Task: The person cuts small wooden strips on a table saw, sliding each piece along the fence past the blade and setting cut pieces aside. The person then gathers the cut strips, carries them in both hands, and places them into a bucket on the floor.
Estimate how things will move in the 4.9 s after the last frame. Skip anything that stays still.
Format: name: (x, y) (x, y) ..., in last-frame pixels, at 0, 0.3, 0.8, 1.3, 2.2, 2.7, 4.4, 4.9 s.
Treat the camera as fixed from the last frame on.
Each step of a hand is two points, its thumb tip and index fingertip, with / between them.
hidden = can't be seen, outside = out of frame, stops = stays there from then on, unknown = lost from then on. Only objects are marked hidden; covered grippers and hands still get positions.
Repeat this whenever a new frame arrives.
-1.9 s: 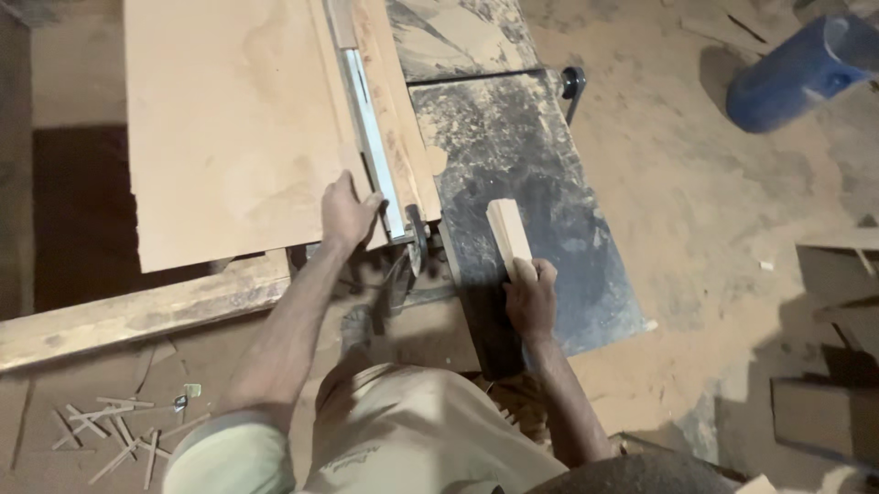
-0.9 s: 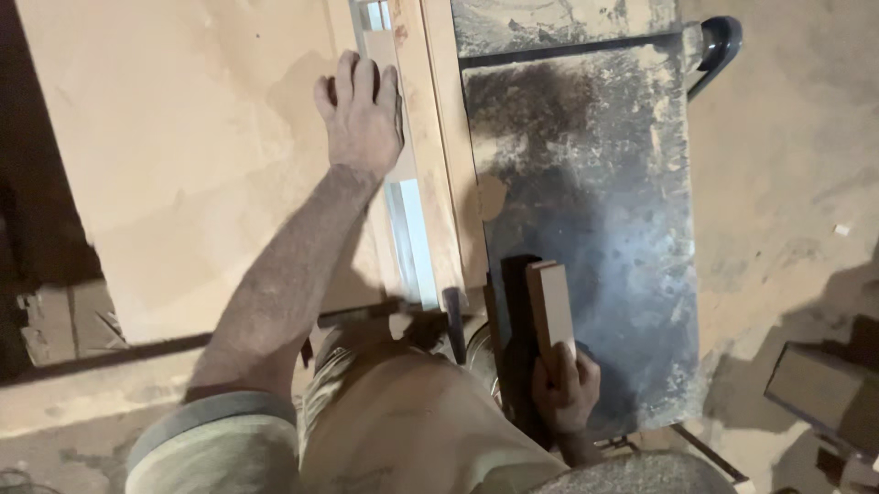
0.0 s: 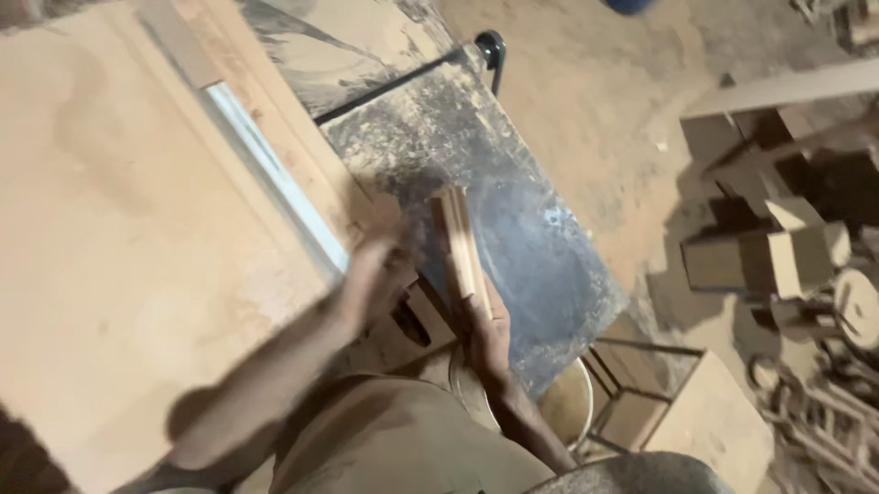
bundle of wooden strips: (460, 250) (467, 262) (488, 280) (489, 287) (493, 280) (447, 263) (482, 268) (394, 251)
dark reddish wooden strip: (390, 240) (364, 243) (327, 247) (296, 210) (180, 55) (171, 47) hidden hidden
pale wooden strip: hidden hidden hidden hidden hidden (396, 254) (176, 44) (166, 24)
left hand: (392, 232)/(402, 222) (374, 259)/(355, 224) (329, 246)/(316, 228) (300, 211)/(277, 188) (149, 28)/(122, 3) (419, 291)/(385, 246) (172, 6)/outside (404, 274)/(385, 236)
right hand: (474, 299)/(469, 268) (485, 310)/(490, 277) (493, 315)/(501, 291) (498, 321)/(502, 298) (500, 315)/(509, 292) (469, 310)/(467, 283) (459, 281)/(459, 257) (412, 284)/(411, 260)

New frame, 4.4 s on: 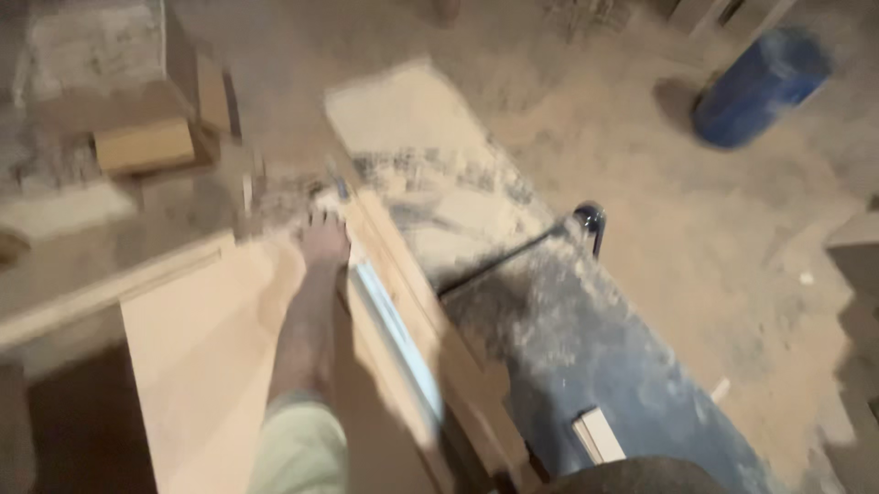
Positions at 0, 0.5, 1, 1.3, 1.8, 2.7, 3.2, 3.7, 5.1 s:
bundle of wooden strips: (599, 442) (503, 418) (611, 458) (611, 463) (627, 484) (506, 431) (596, 450) (594, 465) hidden
pale wooden strip: hidden hidden (441, 416) (428, 403) (385, 329) (341, 220) (341, 220) hidden hidden
light brown wooden strip: hidden hidden hidden hidden hidden (474, 443) (432, 415) (422, 381) (356, 244)
left hand: (345, 213)/(332, 201) (515, 451)/(497, 406) (449, 424)/(433, 406) (440, 408)/(425, 389) (388, 324)/(376, 306) (469, 431)/(466, 391) (441, 411)/(430, 400) (423, 381)/(411, 360) (430, 424)/(422, 404)
right hand: (572, 454)/(571, 425) (522, 454)/(519, 424) outside/(624, 472) outside/(625, 484) outside outside/(536, 465) (610, 490)/(609, 465) outside/(608, 489) (461, 463)/(465, 437)

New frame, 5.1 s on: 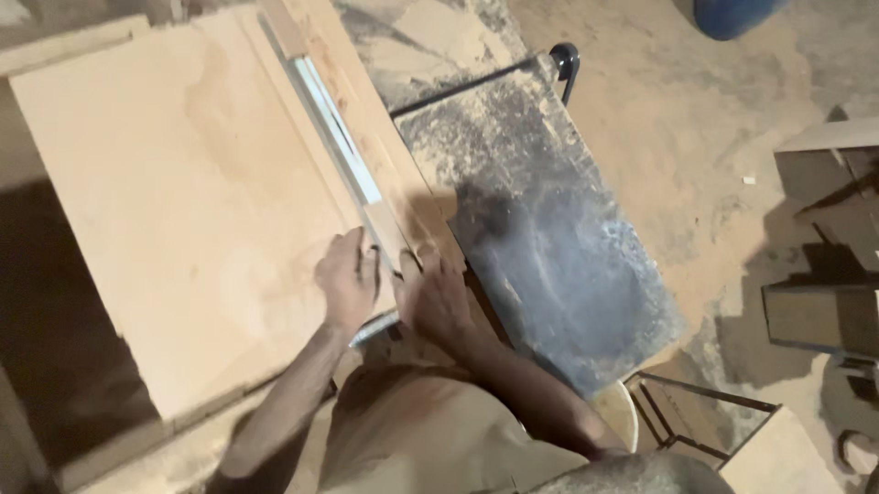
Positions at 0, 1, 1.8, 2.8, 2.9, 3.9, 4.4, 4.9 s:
light brown wooden strip: (390, 247) (343, 173) hidden hidden hidden hidden hidden hidden
white plastic bucket: (604, 419) (604, 419) (604, 419) (605, 426) (610, 427) (570, 414) stops
handful of wooden strips: hidden hidden hidden (574, 421) (574, 421) (529, 406) stops
left hand: (368, 245)/(361, 227) (346, 178)/(338, 154) (468, 25)/outside (562, 439)/(555, 422) (557, 422)/(546, 413) (540, 391)/(534, 401) (542, 411)/(539, 417) (529, 430)/(529, 428)
right hand: (398, 282)/(404, 261) (532, 349)/(546, 322) (518, 340)/(533, 327) (568, 484)/(573, 481) (580, 476)/(584, 473) (521, 411)/(512, 425) (509, 415)/(503, 425) (514, 438)/(506, 437)

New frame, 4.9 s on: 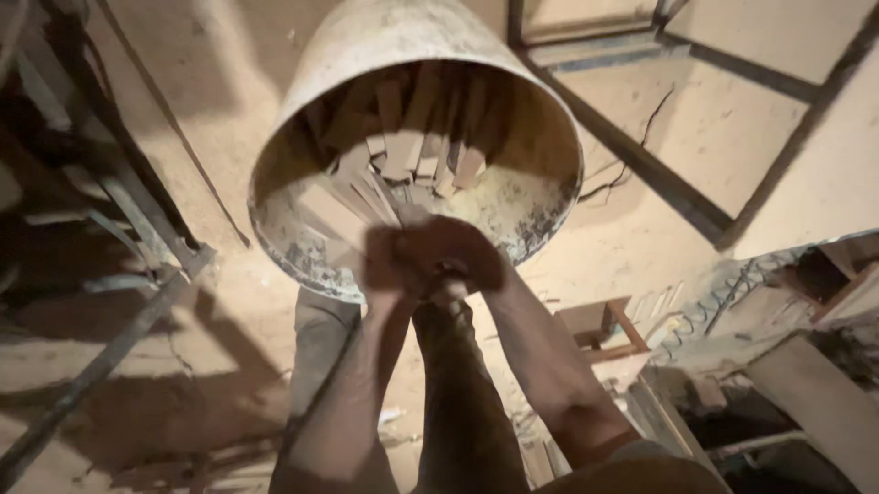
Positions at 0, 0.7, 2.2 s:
handful of wooden strips: (371, 213) (419, 150) (425, 156)
left hand: (404, 239)/(401, 232) (443, 132)/(399, 99) (449, 113)/(444, 123)
right hand: (404, 259)/(406, 245) (414, 169)/(440, 110) (409, 128)/(405, 102)

